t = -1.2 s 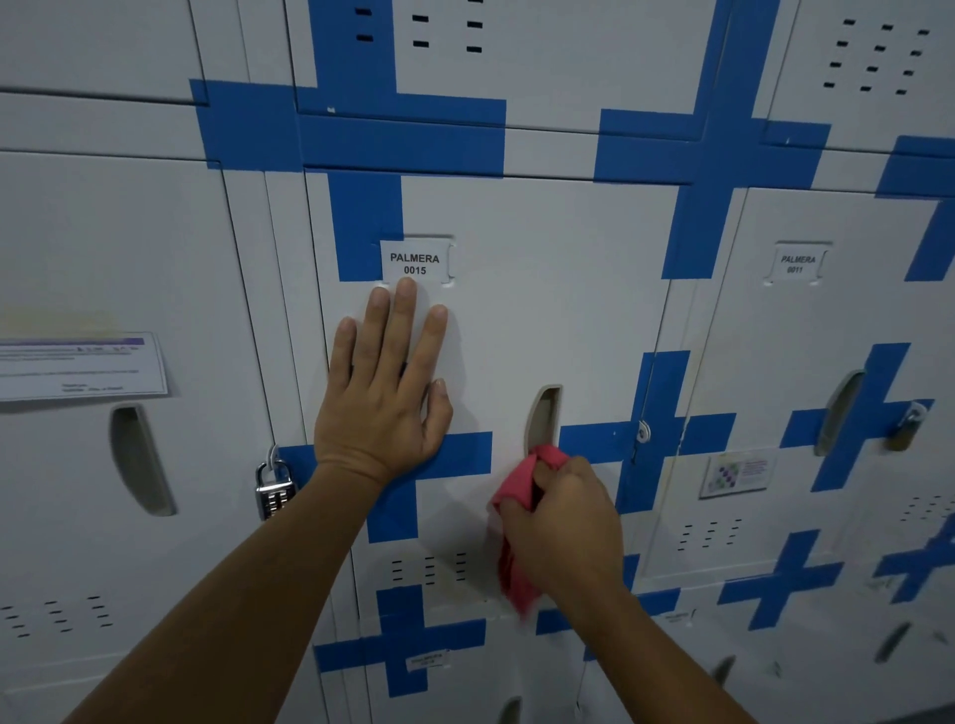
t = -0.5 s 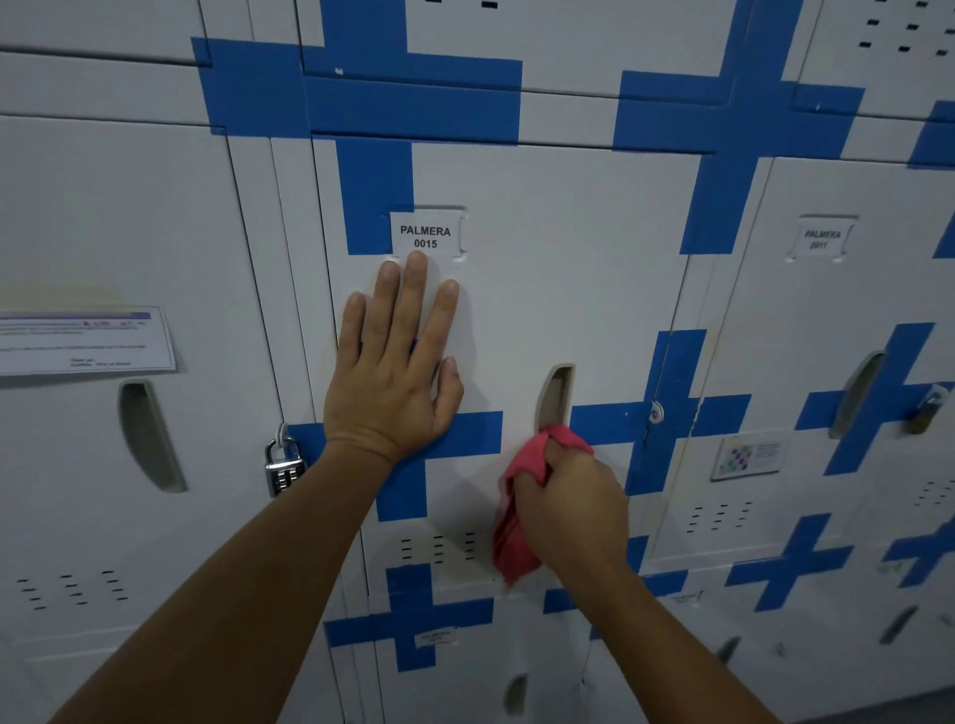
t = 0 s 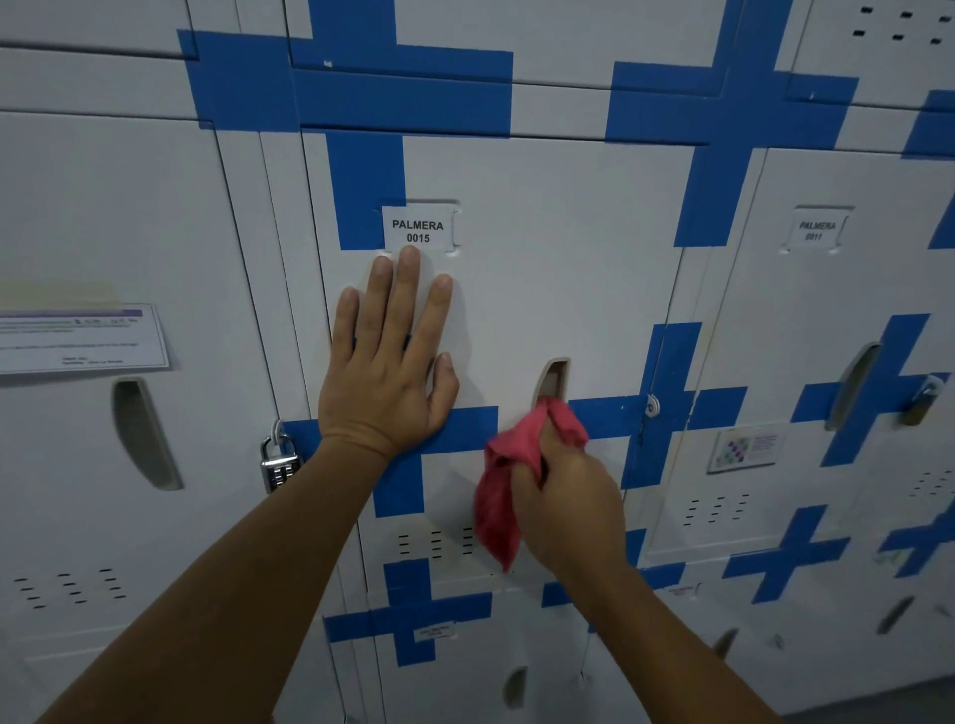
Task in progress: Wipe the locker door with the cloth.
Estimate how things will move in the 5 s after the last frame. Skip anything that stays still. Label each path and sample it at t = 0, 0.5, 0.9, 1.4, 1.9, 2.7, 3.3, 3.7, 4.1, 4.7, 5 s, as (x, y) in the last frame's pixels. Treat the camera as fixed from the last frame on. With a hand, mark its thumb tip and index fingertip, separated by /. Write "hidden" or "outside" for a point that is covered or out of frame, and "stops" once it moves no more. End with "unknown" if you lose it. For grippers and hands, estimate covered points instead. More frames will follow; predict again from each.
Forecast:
pink cloth: (513, 470) (507, 446) (541, 464) (545, 432) (554, 433) (535, 446) (560, 521) (527, 455) (529, 483) (534, 443) (580, 483)
left hand: (442, 347)/(431, 266) (441, 347)/(432, 266) (441, 346)/(431, 267) (440, 344)/(430, 267) (439, 345)/(430, 265) (442, 347)/(432, 266) (440, 347)/(431, 267) (440, 345)/(430, 265) (443, 346)/(431, 266) (440, 352)/(428, 269) (555, 431)/(525, 355)
right hand: (519, 451)/(526, 440) (533, 399)/(518, 411) (514, 504)/(555, 435) (540, 447)/(604, 359) (534, 471)/(572, 417) (536, 468)/(554, 441) (554, 558)/(569, 516) (518, 466)/(538, 444) (526, 462)/(550, 458) (524, 487)/(541, 426) (589, 473)/(581, 436)

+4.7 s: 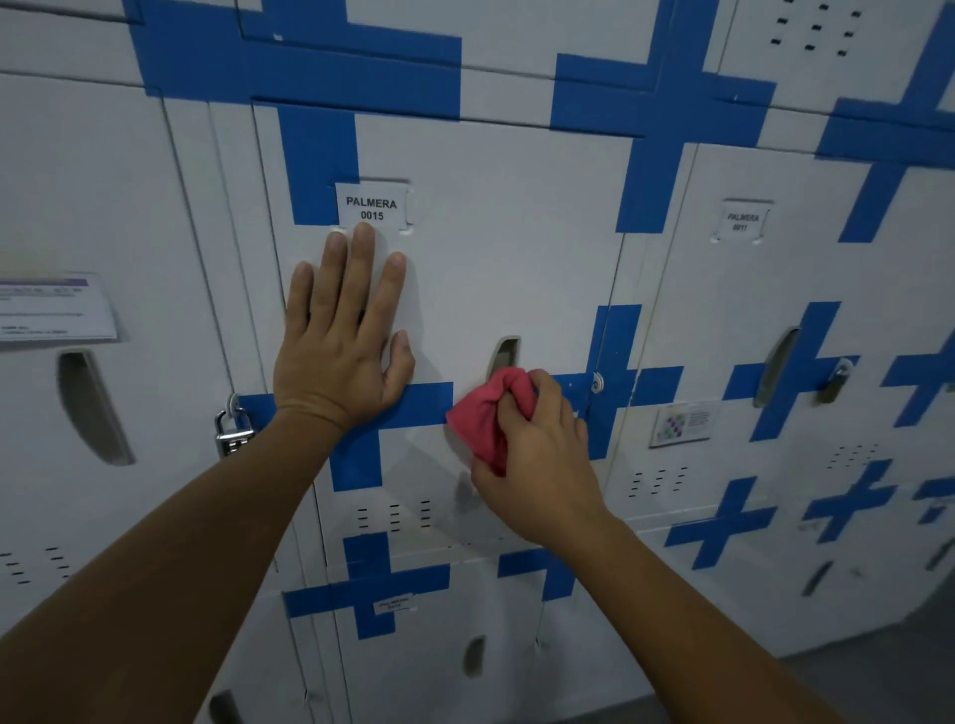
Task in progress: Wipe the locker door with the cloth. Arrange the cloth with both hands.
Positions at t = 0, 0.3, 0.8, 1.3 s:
pink cloth: (486, 417) (525, 450) (635, 632) outside
left hand: (396, 329)/(383, 248) (500, 400)/(475, 331) (606, 530)/(598, 559) outside
right hand: (476, 457)/(494, 401) (533, 440)/(527, 408) (715, 591)/(664, 575) outside

